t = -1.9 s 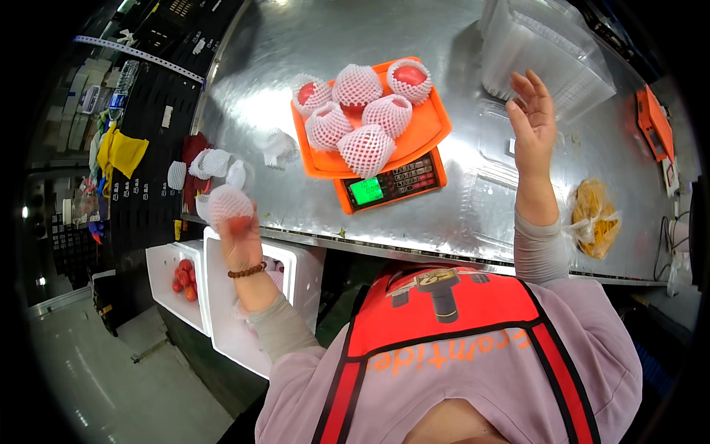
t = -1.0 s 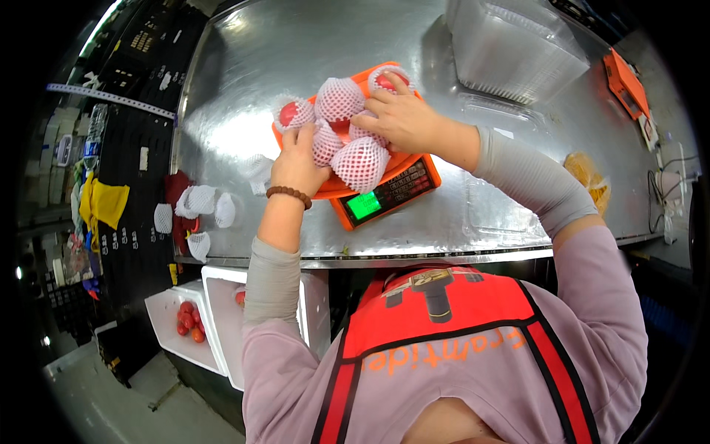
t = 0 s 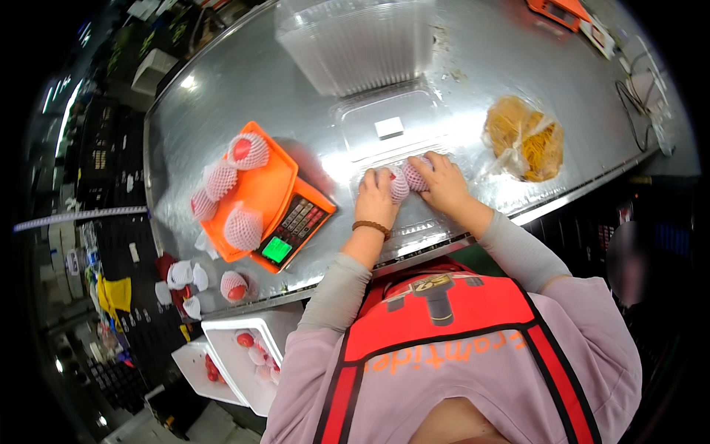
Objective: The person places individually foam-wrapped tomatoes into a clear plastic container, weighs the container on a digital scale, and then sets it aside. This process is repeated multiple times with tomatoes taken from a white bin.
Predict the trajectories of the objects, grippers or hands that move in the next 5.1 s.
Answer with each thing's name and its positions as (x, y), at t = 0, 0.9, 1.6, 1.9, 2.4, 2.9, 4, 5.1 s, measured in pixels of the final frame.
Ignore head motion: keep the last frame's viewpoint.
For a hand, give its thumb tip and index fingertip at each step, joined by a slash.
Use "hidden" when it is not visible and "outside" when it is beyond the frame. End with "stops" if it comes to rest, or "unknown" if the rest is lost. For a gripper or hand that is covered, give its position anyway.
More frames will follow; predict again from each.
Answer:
foam-wrapped tomato: (220, 178) (224, 169) (433, 203) (439, 201) (430, 204) (431, 200) (420, 208) (421, 215)
foam-wrapped tomato: (248, 151) (250, 146) (453, 169) (452, 164) (457, 173) stops
foam-wrapped tomato: (203, 204) (203, 204) (203, 204) (203, 204) (203, 204) (203, 204) (203, 204) (336, 220)
foam-wrapped tomato: (243, 228) (243, 228) (243, 228) (243, 228) (243, 228) (243, 228) (243, 228) (452, 216)
left hand: (398, 202)/(386, 170) (233, 186)/(216, 155) (426, 225)/(432, 188) (433, 224)/(441, 194) (424, 224)/(412, 205) (428, 200)/(427, 195) (425, 216)/(410, 211) (348, 238)/(324, 196)
right hand: (422, 189)/(413, 159) (269, 162)/(245, 136) (455, 187)/(450, 157) (451, 180)/(445, 151) (442, 216)/(444, 197) (448, 202)/(448, 187) (424, 226)/(426, 188) (444, 229)/(446, 196)

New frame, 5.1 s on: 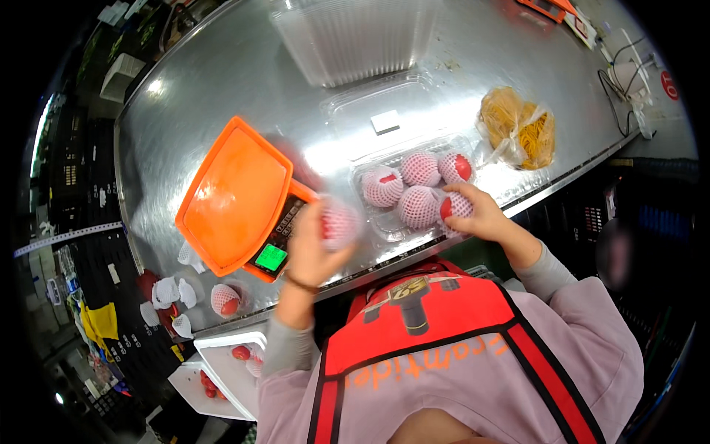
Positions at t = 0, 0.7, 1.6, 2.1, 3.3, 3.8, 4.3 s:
clear plastic clamshell container: (404, 169) (404, 169) (405, 169) (418, 199) (409, 170) (420, 197) (421, 195)
foam-wrapped tomato: (336, 224) (393, 219) (391, 227) stops
left hand: (349, 241)/(319, 199) (398, 237)/(381, 199) (337, 219)/(322, 206) (355, 238)/(355, 230) (402, 233)/(399, 218) (364, 232)/(362, 227) (377, 242)/(379, 243)
right hand: (447, 222)/(445, 189) (431, 213)/(429, 186) (463, 93)/(435, 113) (474, 201)/(470, 184) (459, 96)/(444, 107) (476, 210)/(472, 198) (486, 200)/(485, 206)

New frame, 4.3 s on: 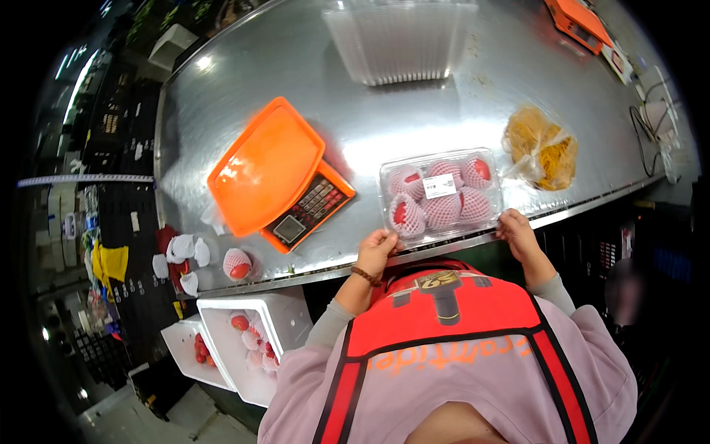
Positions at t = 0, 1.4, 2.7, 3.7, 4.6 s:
clear plastic clamshell container: (440, 195) (253, 168) (253, 168) (261, 170) (387, 195)
foam-wrapped tomato: (407, 183) (407, 183) (407, 183) hidden (366, 252)
foam-wrapped tomato: (443, 175) (443, 175) (443, 175) hidden (359, 195)
foam-wrapped tomato: (440, 209) (440, 209) (440, 209) (262, 185) (408, 217)
foam-wrapped tomato: (477, 172) (477, 172) (477, 172) hidden (357, 144)
foam-wrapped tomato: (406, 215) (406, 215) (406, 215) (246, 213) (411, 265)
foam-wrapped tomato: (475, 204) (475, 204) (475, 204) (283, 158) (408, 166)
left hand: (392, 234)/(394, 235) (204, 269)/(208, 268) (377, 214)/(378, 210) (270, 93)/(271, 94) (348, 224)/(363, 178)
right hand: (502, 213)/(501, 219) (537, 152)/(542, 152) (334, 159)/(336, 127) (283, 150)/(297, 130) (434, 183)/(439, 173)

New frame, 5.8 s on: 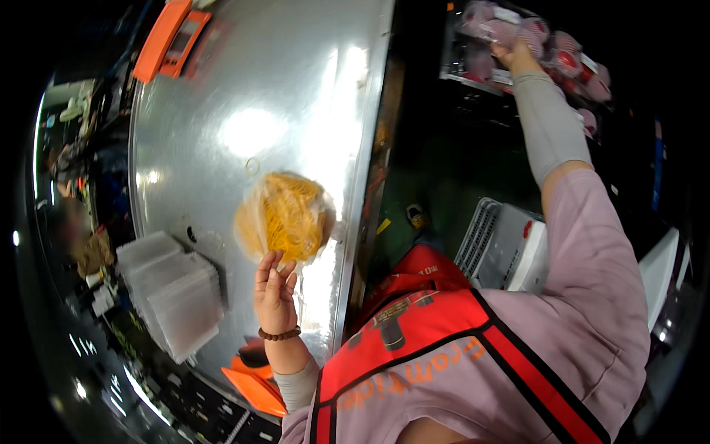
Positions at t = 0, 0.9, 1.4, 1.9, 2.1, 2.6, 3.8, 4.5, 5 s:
foam-wrapped tomato: (311, 411) (311, 411) (314, 411) (249, 391) (249, 387) (255, 399) stops
foam-wrapped tomato: hidden hidden hidden (375, 399) (375, 399) (361, 437) outside (309, 439) (284, 420)
left hand: (272, 269)/(271, 250) (313, 422)/(313, 420) (354, 429)/(354, 427) (385, 414)/(390, 414) (372, 396)/(384, 397) (365, 435)/(360, 429) outside/(341, 441) (315, 437)/(313, 432) (293, 417)/(277, 424)
right hand: (521, 37)/(509, 37) (289, 368)/(284, 367) (319, 409)/(308, 415) (256, 393)/(239, 396) (253, 390)/(236, 392) (333, 429)/(324, 430) (333, 438)/(335, 436) (315, 436)/(300, 435) (280, 419)/(280, 411)

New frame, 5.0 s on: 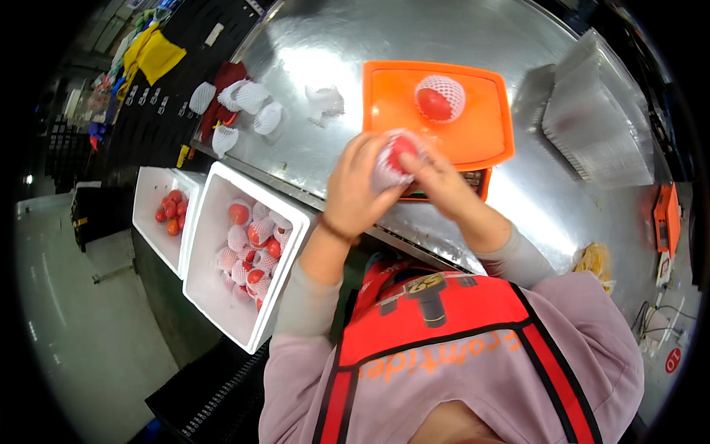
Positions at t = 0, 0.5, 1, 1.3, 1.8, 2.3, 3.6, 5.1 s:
foam-wrapped tomato: (439, 99) (456, 94) stops
foam-wrapped tomato: (396, 159) (397, 105) stops
foam-wrapped orange-red tomato: hidden (270, 246) (294, 241) (285, 243) (232, 234) (257, 226) (250, 217) (251, 216)
left hand: (401, 184)/(388, 135) (390, 146)/(360, 101) (309, 245)/(294, 235) (295, 239)/(291, 233) (233, 232)/(251, 217) (256, 227)/(270, 211) (261, 219)/(271, 208) (270, 236)/(257, 202)
right hand: (406, 153)/(395, 139) (450, 104)/(464, 72) (308, 187)/(296, 166) (278, 223)/(272, 211) (255, 236)/(253, 211) (279, 193)/(285, 200) (274, 229)/(267, 195) (304, 255)/(286, 239)

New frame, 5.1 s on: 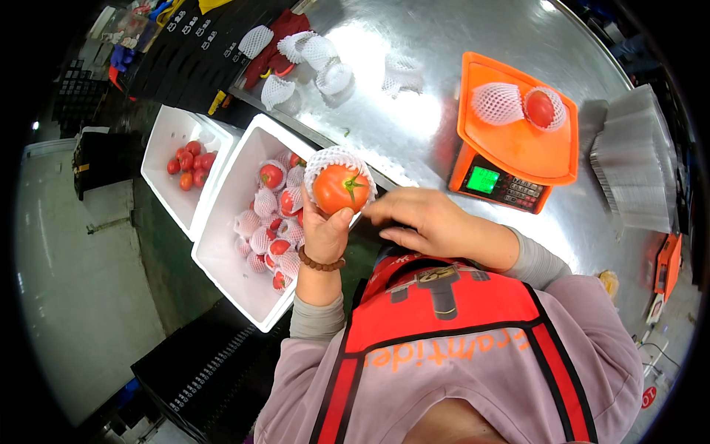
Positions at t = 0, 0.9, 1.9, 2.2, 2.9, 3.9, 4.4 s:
foam-wrapped orange-red tomato: (339, 184) (395, 185) (515, 154) (522, 148) (526, 126) (518, 124) (518, 124)
foam-wrapped tomato: hidden hidden hidden hidden hidden (308, 205) (354, 197)
left hand: (346, 210)/(327, 167) (412, 216)/(369, 164) (516, 183)/(523, 130) (525, 166)/(532, 125) (343, 185)/(327, 169) (305, 224)/(293, 194) (330, 217)/(346, 175)
right hand: (386, 239)/(374, 218) (423, 196)/(426, 183) (532, 165)/(538, 150) (526, 178)/(531, 173) (530, 146)/(546, 125) (333, 212)/(329, 183) (386, 173)/(387, 162)

